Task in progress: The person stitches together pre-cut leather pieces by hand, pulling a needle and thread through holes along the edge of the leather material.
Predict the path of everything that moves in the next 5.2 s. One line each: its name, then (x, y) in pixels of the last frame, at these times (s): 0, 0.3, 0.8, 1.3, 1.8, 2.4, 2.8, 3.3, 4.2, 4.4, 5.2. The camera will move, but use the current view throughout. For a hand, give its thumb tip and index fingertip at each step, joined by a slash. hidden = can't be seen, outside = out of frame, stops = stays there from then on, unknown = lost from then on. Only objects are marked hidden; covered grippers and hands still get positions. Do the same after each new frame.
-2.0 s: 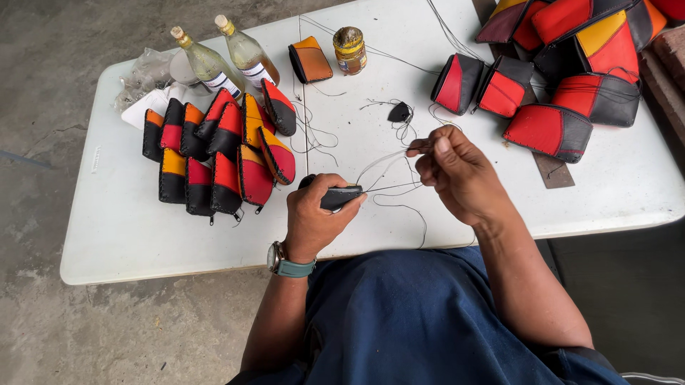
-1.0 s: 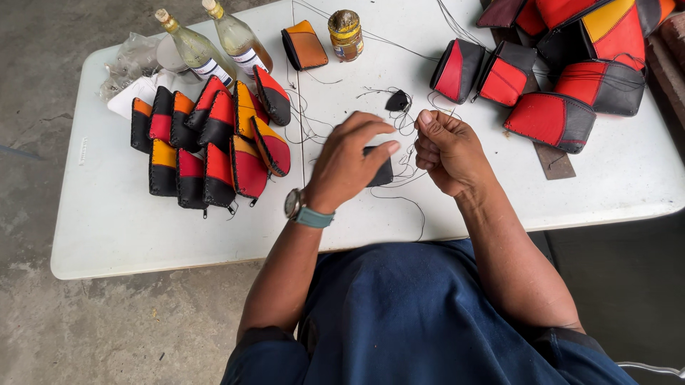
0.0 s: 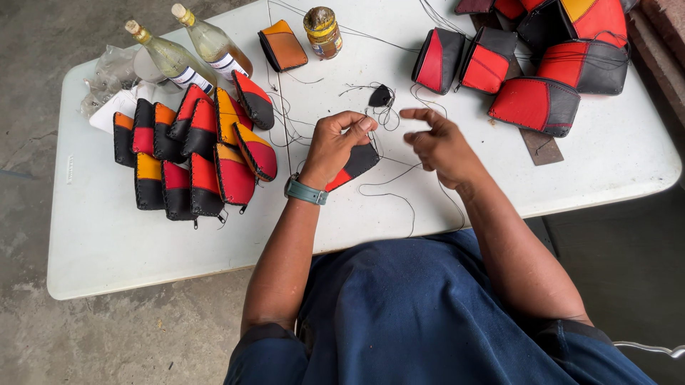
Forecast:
red and black leather pouch: (353, 166) (353, 166) (353, 166) (353, 166) (353, 166) (390, 168) (391, 175) (378, 178) (330, 169) (337, 166) (327, 187)
needle with black thread: (370, 135) (372, 135) (366, 120) (407, 133) (404, 128) (397, 133) (412, 143) (399, 145) (423, 174) (417, 169) (412, 134)
left hand: (371, 121)/(375, 127) (374, 123)/(376, 128) (301, 105)/(305, 112) (400, 145)/(393, 108) (371, 98)/(366, 104) (377, 128)/(371, 119) (410, 147)/(404, 153) (337, 109)/(332, 100) (335, 165)/(327, 158) (340, 170)/(337, 159) (332, 181)/(328, 158)
right hand: (405, 134)/(399, 119) (380, 145)/(376, 140) (424, 134)/(423, 139) (422, 133)/(418, 140) (438, 154)/(435, 161) (434, 139)/(434, 155) (422, 147)/(412, 153) (414, 151)/(410, 160) (444, 159)/(438, 149) (420, 171)/(418, 159) (423, 115)/(417, 128)

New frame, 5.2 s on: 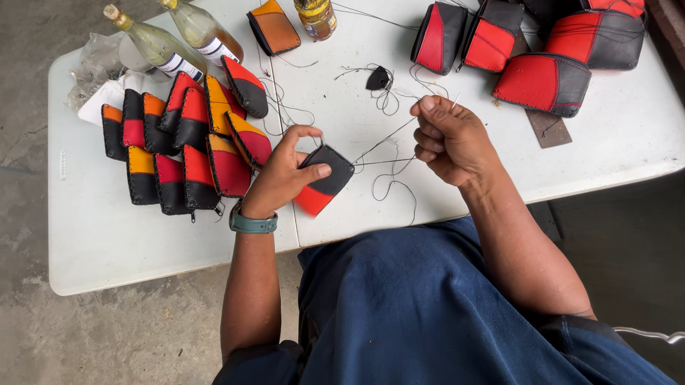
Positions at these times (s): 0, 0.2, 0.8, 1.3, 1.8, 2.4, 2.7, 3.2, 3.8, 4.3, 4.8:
red and black leather pouch: (323, 180) (330, 186) (325, 197) (310, 203) stops
needle with black thread: (412, 120) (403, 113) (396, 107) (382, 113) (349, 136) (341, 138) (342, 140) (357, 138) (365, 149) (367, 147) (378, 157)
left hand: (329, 171)/(325, 146) (340, 173)/(331, 150) (365, 165)/(362, 164) (372, 143)/(372, 148) (344, 121)/(351, 127) (331, 121)/(338, 128) (339, 125)/(342, 127) (329, 125)/(338, 128) (351, 146)/(350, 148) (348, 146)/(351, 149) (258, 127)/(252, 114)
right hand: (424, 99)/(418, 113) (408, 95)/(403, 108) (404, 87)/(397, 101) (385, 96)/(379, 109) (388, 143)/(389, 129) (378, 130)/(379, 134) (348, 141)/(354, 145) (377, 146)/(374, 144) (383, 146)/(382, 148) (393, 138)/(392, 139) (403, 131)/(400, 134)

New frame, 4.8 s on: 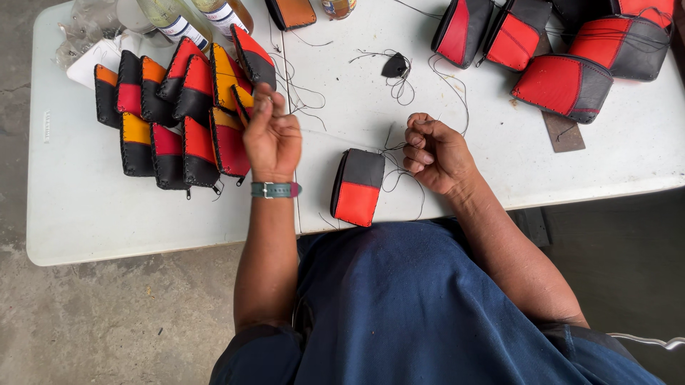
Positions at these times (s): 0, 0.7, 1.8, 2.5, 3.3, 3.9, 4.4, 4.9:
red and black leather pouch: (358, 187) (358, 187) (358, 187) (358, 187) (358, 187) (358, 187) (398, 203) (314, 169)
needle with black thread: (392, 148) (399, 131) (414, 144) (376, 111) (417, 164) (574, 128) (624, 110) (483, 133)
left hand: (269, 104)/(263, 90) (388, 132)/(383, 132) (402, 139)/(394, 136) (339, 43)/(343, 54) (376, 113)/(370, 98) (386, 126)/(391, 125) (394, 211)/(366, 165) (330, 165)/(301, 135)
right hand: (421, 123)/(417, 125) (418, 117)/(414, 119) (420, 123)/(421, 123) (407, 136)/(391, 126) (438, 172)/(422, 147) (595, 123)/(606, 122) outside (646, 116)/(667, 97)

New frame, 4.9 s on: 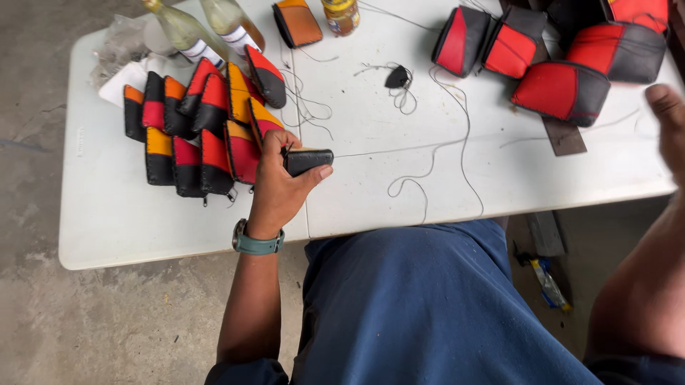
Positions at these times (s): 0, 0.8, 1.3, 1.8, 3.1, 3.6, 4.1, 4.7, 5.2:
red and black leather pouch: (306, 161) (295, 145) (313, 132) (340, 143) (316, 165) (306, 174) (348, 177) (358, 167) (359, 176)
needle with black thread: (482, 137) (460, 155) (345, 150) (341, 177) (345, 181) (348, 183) (409, 146) (395, 147) (400, 149)
left hand: (333, 169)/(307, 142) (323, 153)/(311, 138) (321, 136)/(308, 123) (324, 139)/(314, 132) (337, 138)/(334, 133) (338, 155)/(332, 142) (361, 146)/(351, 141) (370, 139)/(362, 134) (375, 143)/(368, 141)
right hand: (640, 116)/(660, 97) (345, 162)/(358, 135) (348, 157)/(358, 154) (353, 199)/(343, 187) (358, 200)/(351, 190) (362, 207)/(350, 204) (435, 159)/(428, 150) (411, 158)/(401, 146) (405, 151)/(400, 146)

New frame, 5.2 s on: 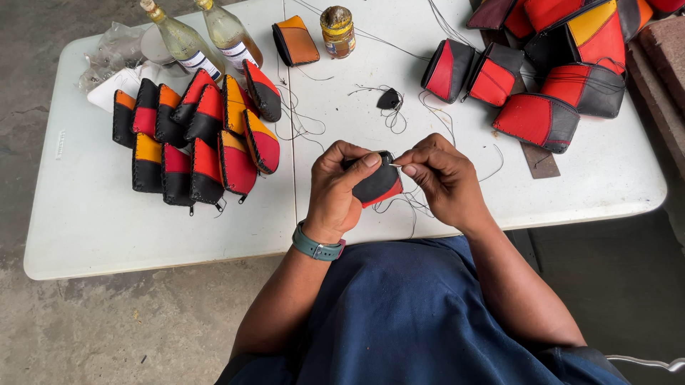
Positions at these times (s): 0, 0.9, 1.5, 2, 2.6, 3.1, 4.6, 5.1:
red and black leather pouch: (375, 180) (388, 195) (373, 189) (364, 199) (312, 135) (261, 136) (339, 157) (366, 168)
needle with black thread: (395, 165) (409, 182) (375, 176) (365, 194) (455, 198) (601, 174) (350, 181) (410, 189)
left hand: (372, 158)/(364, 156) (384, 173)/(378, 170) (383, 174)/(383, 169) (375, 188)/(367, 181) (328, 127)/(318, 128) (270, 122)/(262, 123) (340, 149)/(326, 145) (350, 144)/(341, 134)
right hand: (400, 167)/(396, 162) (426, 183)/(426, 179) (391, 190)/(382, 169) (388, 209)/(369, 200) (491, 174)/(481, 171) (636, 137)/(641, 136) (359, 195)/(347, 183) (413, 155)/(423, 141)

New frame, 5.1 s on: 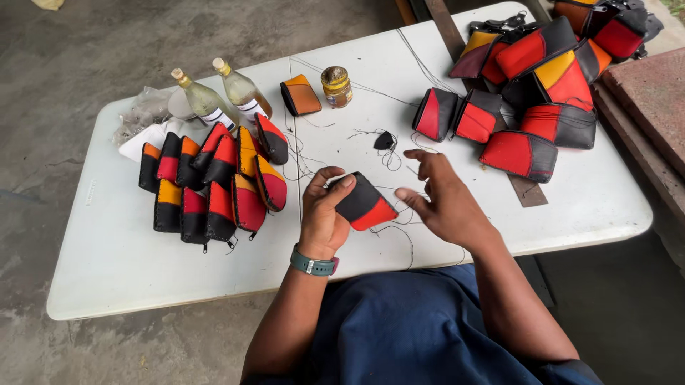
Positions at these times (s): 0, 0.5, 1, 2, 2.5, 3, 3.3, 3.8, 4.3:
red and black leather pouch: (363, 202) (367, 207) (368, 211) (372, 226) (366, 198) (293, 178) (327, 187) (337, 194) (326, 187)
needle with black thread: (402, 219) (378, 188) (385, 195) (364, 209) (373, 221) (537, 177) (477, 189) (352, 177) (347, 204)
left hand: (347, 181)/(339, 173) (357, 186)/(348, 182) (363, 192)/(359, 187) (369, 213)/(371, 202) (378, 200)/(372, 185) (291, 166)/(289, 159) (310, 174)/(305, 161) (335, 185)/(329, 177) (332, 181)/(322, 176)
right hand: (403, 188)/(411, 176) (401, 201)/(379, 185) (395, 198)/(389, 193) (379, 221)/(369, 212) (386, 213)/(376, 217) (537, 174)/(549, 164) (481, 177)/(496, 172) (352, 182)/(354, 176) (368, 216)/(353, 215)

